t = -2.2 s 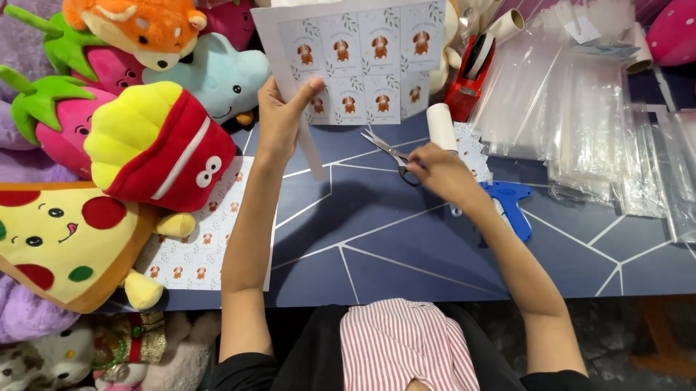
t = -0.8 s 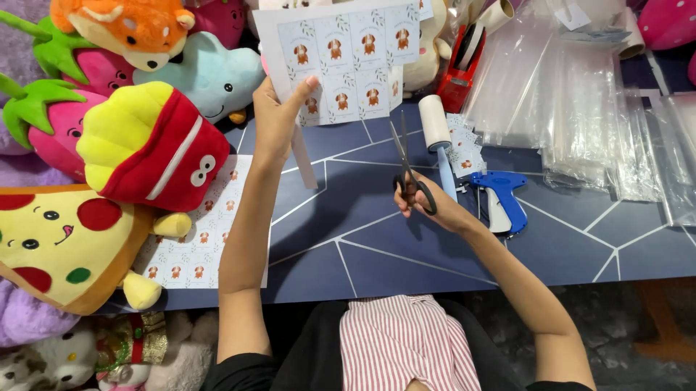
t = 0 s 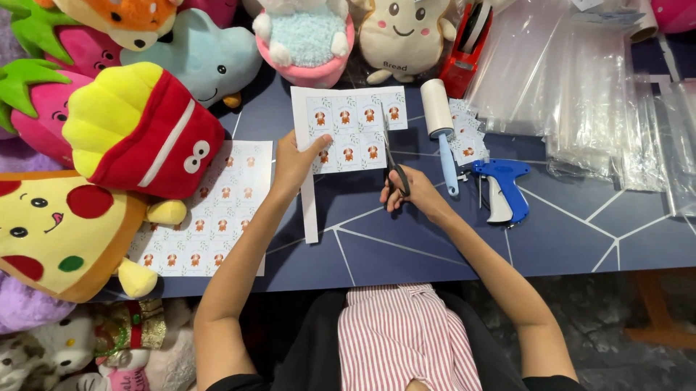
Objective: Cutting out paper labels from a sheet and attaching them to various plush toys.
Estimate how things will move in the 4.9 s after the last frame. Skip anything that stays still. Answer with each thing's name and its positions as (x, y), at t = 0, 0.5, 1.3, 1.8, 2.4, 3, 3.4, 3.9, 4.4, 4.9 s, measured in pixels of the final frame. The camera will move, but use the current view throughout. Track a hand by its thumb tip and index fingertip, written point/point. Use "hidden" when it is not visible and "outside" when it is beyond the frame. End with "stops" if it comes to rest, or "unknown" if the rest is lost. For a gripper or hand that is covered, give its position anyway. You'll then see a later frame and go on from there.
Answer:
partly cut sheet of puppy labels: (348, 130) (339, 132) (337, 132) (338, 131) (338, 132) (338, 132) (340, 133) (340, 133) (320, 116) (313, 110)
black-handled scissors: (390, 161) (382, 158) (382, 155) (383, 155) (384, 155) (384, 155) (384, 156) (385, 156) (392, 160) (411, 141)
single puppy label: hidden hidden (382, 144) (384, 145) (386, 144) (391, 139) (393, 136) (394, 135) (374, 118) (361, 113)
left hand: (334, 132)/(323, 135) (327, 135)/(317, 141) (326, 135)/(315, 143) (326, 135)/(316, 141) (327, 136)/(317, 141) (326, 135)/(317, 140) (328, 135)/(318, 139) (328, 136)/(319, 140) (306, 120)/(300, 126) (300, 115)/(293, 120)
right hand: (388, 168)/(386, 184) (378, 167)/(380, 186) (373, 171)/(382, 185) (375, 170)/(384, 185) (375, 171)/(388, 186) (376, 171)/(389, 185) (376, 172)/(389, 184) (377, 171)/(390, 184) (384, 176)/(394, 183) (413, 167)/(440, 160)

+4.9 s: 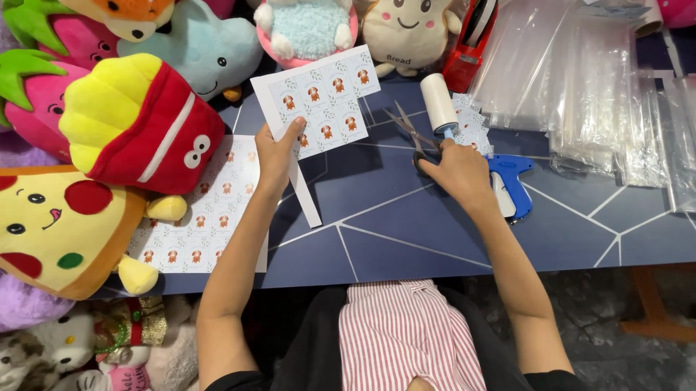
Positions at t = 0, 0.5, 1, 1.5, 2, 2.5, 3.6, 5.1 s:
partly cut sheet of puppy labels: (318, 105) (328, 109) (338, 119) (339, 121) (343, 125) (327, 117) (337, 124) (326, 123)
black-handled scissors: (415, 137) (403, 134) hidden hidden hidden (401, 148) stops
single puppy label: (367, 109) (382, 123) (397, 138) (390, 139) (390, 145) (406, 140) (397, 139) (392, 107)
left hand: (304, 110)/(297, 116) (314, 115)/(304, 119) (324, 125)/(313, 130) (324, 123)/(312, 131) (327, 128)/(314, 138) (313, 120)/(301, 131) (315, 122)/(297, 114) (284, 128)/(289, 112)
right hand: (417, 164)/(444, 156) (418, 146)/(429, 143) (378, 126)/(378, 112) (374, 123)/(377, 121) (374, 130)/(382, 131) (391, 128)/(391, 127) (395, 130)/(388, 121) (400, 92)/(390, 82)

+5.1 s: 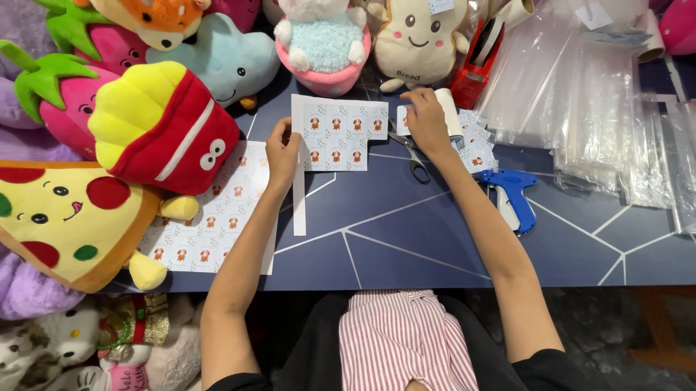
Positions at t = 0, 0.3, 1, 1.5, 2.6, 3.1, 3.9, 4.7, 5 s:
partly cut sheet of puppy labels: (338, 134) (347, 131) (338, 145) (287, 148) stops
black-handled scissors: (410, 150) (410, 150) (410, 150) (410, 150) (402, 153) (403, 155) (413, 132) (431, 136) (430, 142)
single puppy label: (403, 119) (403, 121) (402, 124) (402, 124) (402, 124) (400, 129) (374, 110) (382, 123) (381, 127)
left hand: (298, 136)/(304, 121) (309, 133)/(313, 120) (292, 148)/(281, 116) (249, 162)/(252, 154) (352, 142)/(357, 127) (391, 125)/(396, 107) (361, 102)/(364, 93) (372, 114)/(377, 106) (369, 118)/(374, 109)
right hand: (410, 106)/(401, 98) (396, 118)/(398, 112) (382, 138)/(390, 125) (324, 143)/(323, 141) (399, 184)/(412, 159) (396, 185)/(411, 159) (402, 159)/(420, 137) (410, 157)/(433, 143) (479, 146)/(483, 142)

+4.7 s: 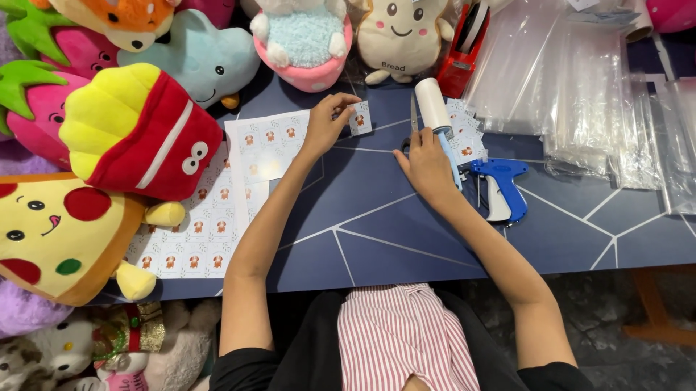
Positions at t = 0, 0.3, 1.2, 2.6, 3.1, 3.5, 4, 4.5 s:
single puppy label: (360, 118) (359, 122) (355, 111) (347, 87) stops
blue tagging gun: (502, 185) (502, 185) (523, 138) (396, 130) (398, 135) stops
left hand: (353, 108)/(359, 99) (351, 112)/(355, 102) (354, 110)/(356, 109) (362, 89)/(359, 83) (362, 89)/(359, 87) (362, 92)/(362, 91) (360, 96)/(358, 94) (354, 92)/(357, 97)
right hand: (395, 150)/(417, 134) (462, 136)/(467, 132) (520, 140)/(518, 142) (373, 139)/(385, 90) (375, 140)/(381, 93) (376, 143)/(381, 96) (373, 145)/(378, 96) (372, 142)/(376, 95)

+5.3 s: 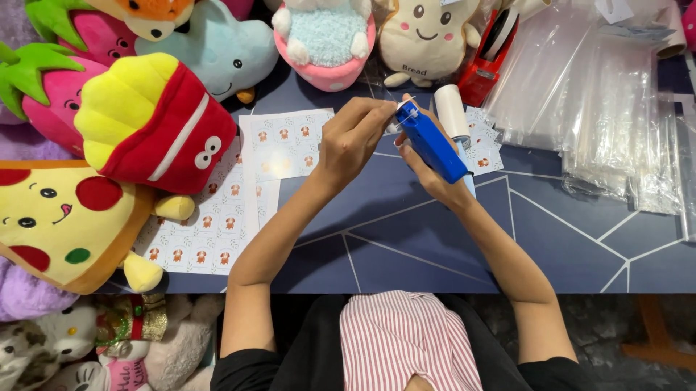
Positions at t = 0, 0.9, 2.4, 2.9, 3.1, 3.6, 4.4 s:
single puppy label: (398, 114) (418, 92) (431, 90) (421, 56) (415, 50) (411, 56) (404, 49)
blue tagging gun: (431, 142) (452, 109) (467, 108) (466, 72) (458, 69) (456, 72) (440, 71)
bunny plush in pink basket: (324, 36) (330, 18) (350, 31) (376, 65) (378, 67) (374, 75) (376, 74)
left hand: (392, 107)/(399, 111) outside outside (380, 2)/(362, 14) (377, 8)/(359, 14) (388, 14)/(392, 6) (399, 18)/(398, 13)
right hand: (399, 142)/(399, 104) (426, 117)/(422, 114) (440, 116)/(436, 116) (434, 88)/(438, 88) (425, 84)/(425, 82) (425, 86)/(429, 81) (415, 68)/(419, 63)

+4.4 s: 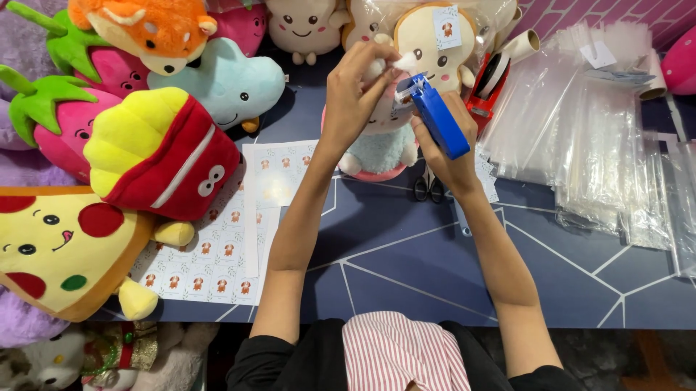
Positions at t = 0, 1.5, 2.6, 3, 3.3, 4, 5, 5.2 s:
single puppy label: (403, 96) (400, 90) (399, 90) (396, 94) (378, 85) (380, 75) (383, 60) (387, 67)
blue tagging gun: (437, 116) (429, 109) (429, 110) (425, 116) (435, 139) (480, 154) (510, 216) (508, 220)
bunny plush in pink basket: (377, 122) (379, 117) (379, 117) (374, 121) (365, 117) (370, 110) stops
left hand: (399, 69)/(398, 64) (393, 73)/(406, 70) (388, 77)/(395, 68) (386, 76)/(387, 75) (357, 62)/(353, 61) (357, 61)/(364, 49) (348, 61)/(340, 37) (346, 57)/(346, 47)
right hand: (414, 113)/(417, 108) (412, 96)/(417, 106) (408, 101)/(415, 109) (405, 112)/(414, 118) (411, 133)/(415, 139) (468, 149)/(462, 152) (511, 206)/(539, 188) (495, 164)/(503, 146)

